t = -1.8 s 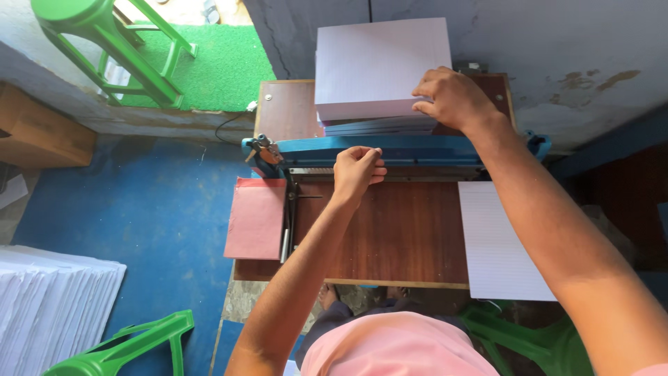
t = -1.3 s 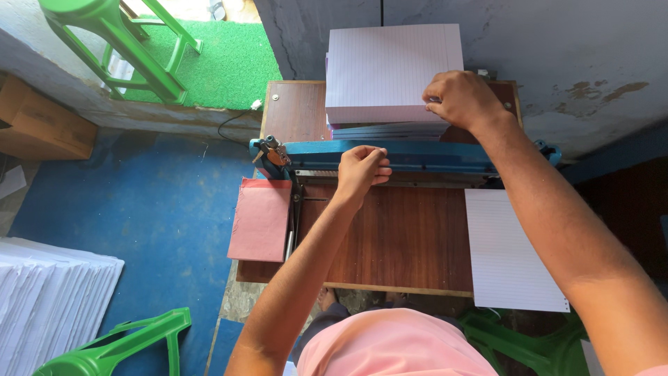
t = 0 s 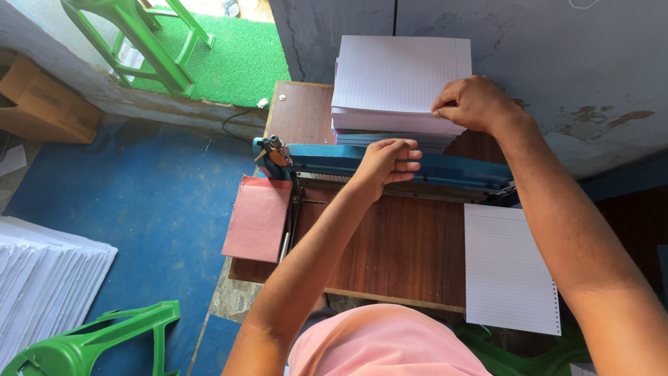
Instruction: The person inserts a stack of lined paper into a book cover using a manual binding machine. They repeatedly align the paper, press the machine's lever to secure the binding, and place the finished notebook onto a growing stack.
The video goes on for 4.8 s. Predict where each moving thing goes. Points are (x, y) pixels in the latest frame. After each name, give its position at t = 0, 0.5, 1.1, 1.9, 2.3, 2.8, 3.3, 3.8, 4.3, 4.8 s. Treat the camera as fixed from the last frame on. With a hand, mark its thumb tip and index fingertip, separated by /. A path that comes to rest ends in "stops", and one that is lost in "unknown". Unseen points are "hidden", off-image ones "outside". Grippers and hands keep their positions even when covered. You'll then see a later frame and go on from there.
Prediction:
bunch of lined paper sheets: (402, 74) (403, 71) (404, 75) (397, 101) (390, 139) (365, 217) (360, 231) (350, 223) (341, 221) (347, 220)
left hand: (409, 141)/(416, 146) (400, 128)/(410, 128) (373, 95)/(378, 102) (360, 125)/(370, 134) (343, 180)/(352, 187) (328, 255)/(335, 263) (330, 256)/(337, 263) (321, 240)/(328, 245) (312, 238)/(319, 244) (318, 240)/(323, 246)
right hand: (437, 113)/(435, 110) (438, 112)/(438, 108) (437, 115)/(437, 113) (451, 133)/(442, 137) (433, 188)/(428, 186) (408, 260)/(401, 259) (403, 262)/(399, 262) (405, 247)/(400, 249) (394, 245)/(388, 247) (405, 245)/(398, 247)

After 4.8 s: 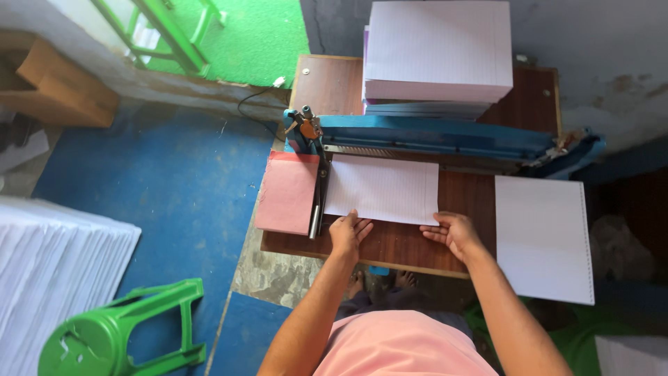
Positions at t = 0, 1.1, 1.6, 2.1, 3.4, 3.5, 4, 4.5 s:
bunch of lined paper sheets: (382, 188) (378, 185) (381, 186) (385, 189) (435, 177) (449, 172) (462, 210) (521, 243)
left hand: (354, 205)/(359, 212) (347, 202)/(353, 207) (351, 204)/(356, 209) (356, 207)/(360, 212) (426, 181)/(429, 171) (432, 175)/(433, 166) (442, 200)/(441, 197) (499, 230)/(494, 228)
right hand: (437, 212)/(429, 214) (429, 206)/(423, 208) (434, 207)/(427, 209) (433, 212)/(428, 212) (457, 198)/(453, 186) (459, 194)/(456, 182) (510, 221)/(507, 214) (569, 251)/(567, 243)

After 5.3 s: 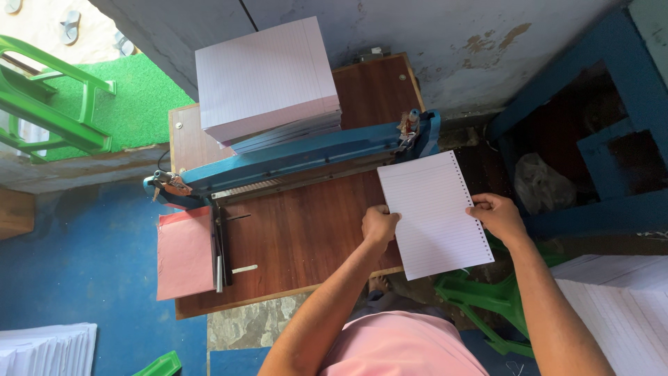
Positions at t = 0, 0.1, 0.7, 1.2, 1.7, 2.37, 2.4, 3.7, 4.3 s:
left hand: (398, 216)/(396, 218) (399, 215)/(397, 218) (399, 216)/(389, 210) (393, 216)/(394, 218) (376, 199)/(374, 199) (287, 176)/(291, 173) (284, 175)/(288, 173) (269, 139)/(278, 134) (219, 92)/(234, 96)
right hand: (467, 211)/(472, 199) (467, 209)/(472, 198) (464, 203)/(462, 198) (459, 206)/(459, 200) (461, 167)/(470, 156) (292, 109)/(293, 98) (290, 108)/(290, 97) (299, 98)/(297, 92) (293, 95)/(295, 94)

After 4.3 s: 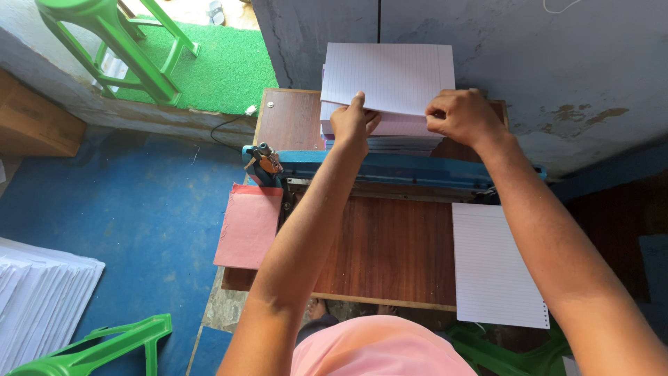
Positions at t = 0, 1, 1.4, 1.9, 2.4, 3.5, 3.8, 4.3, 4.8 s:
bunch of lined paper sheets: (388, 78) (376, 126) (360, 189) (353, 238) (360, 224) (342, 219) stops
left hand: (359, 94)/(366, 101) (337, 166)/(344, 171) (322, 232)/(329, 232) (323, 269)/(327, 277) (330, 246)/(337, 249) (313, 238)/(319, 241) (313, 239)/(317, 241) (313, 241)/(316, 242) (308, 245)/(315, 242)
right hand: (430, 117)/(430, 117) (428, 176)/(422, 171) (406, 237)/(401, 231) (398, 276)/(393, 272) (403, 256)/(400, 251) (375, 260)/(394, 233) (379, 261)/(395, 230) (379, 257)/(380, 233) (375, 260)/(383, 233)

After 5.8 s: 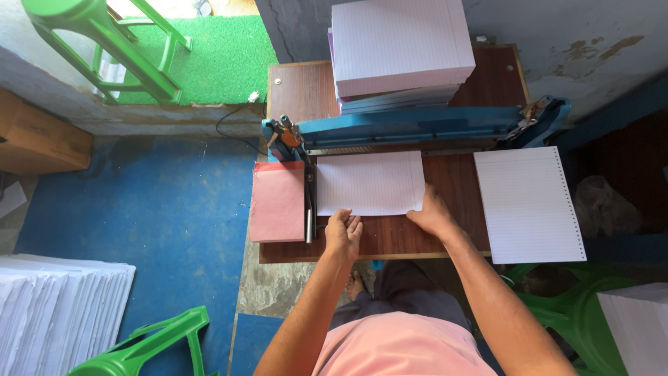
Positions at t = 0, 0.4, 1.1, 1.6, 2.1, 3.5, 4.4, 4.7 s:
bunch of lined paper sheets: (371, 183) (372, 183) (373, 184) (378, 183) (396, 171) (540, 209) (538, 204) (538, 204)
left hand: (346, 207)/(351, 208) (346, 206)/(351, 209) (350, 215)/(356, 215) (388, 217)/(394, 192) (401, 183)/(404, 169) (500, 203)/(493, 194) (500, 198)/(487, 189) (505, 196)/(494, 195)
right hand: (407, 208)/(410, 192) (408, 210)/(419, 182) (421, 191)/(420, 190) (433, 197)/(431, 196) (452, 170)/(441, 170) (580, 197)/(578, 191) (575, 191)/(578, 185) (578, 180)/(573, 183)

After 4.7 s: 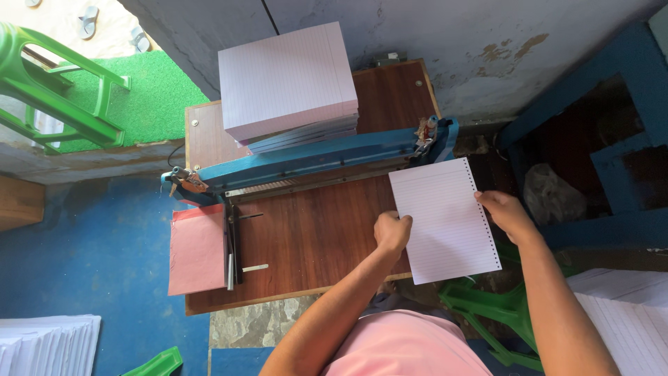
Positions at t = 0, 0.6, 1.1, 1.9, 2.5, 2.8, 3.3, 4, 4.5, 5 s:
bunch of lined paper sheets: (445, 220) (444, 220) (430, 222) stops
bunch of lined paper sheets: (286, 76) (286, 76) (286, 76) (284, 71) (284, 71) (285, 72) (281, 66) (282, 71) (284, 100) (296, 168)
left hand: (407, 219)/(401, 217) (407, 219)/(400, 220) (349, 185)/(350, 179) (297, 162)/(297, 156) (300, 151)/(304, 146) (305, 151)/(310, 146) (285, 108)/(298, 105) (255, 103)/(264, 106) (249, 136)/(258, 139) (259, 222)/(268, 224)
right hand: (475, 194)/(477, 194) (474, 185)/(476, 196) (404, 134)/(411, 124) (326, 103)/(328, 98) (327, 99)/(328, 97) (328, 97)/(330, 96) (326, 91)/(328, 89) (319, 99)/(322, 91) (328, 121)/(325, 127) (335, 206)/(333, 202)

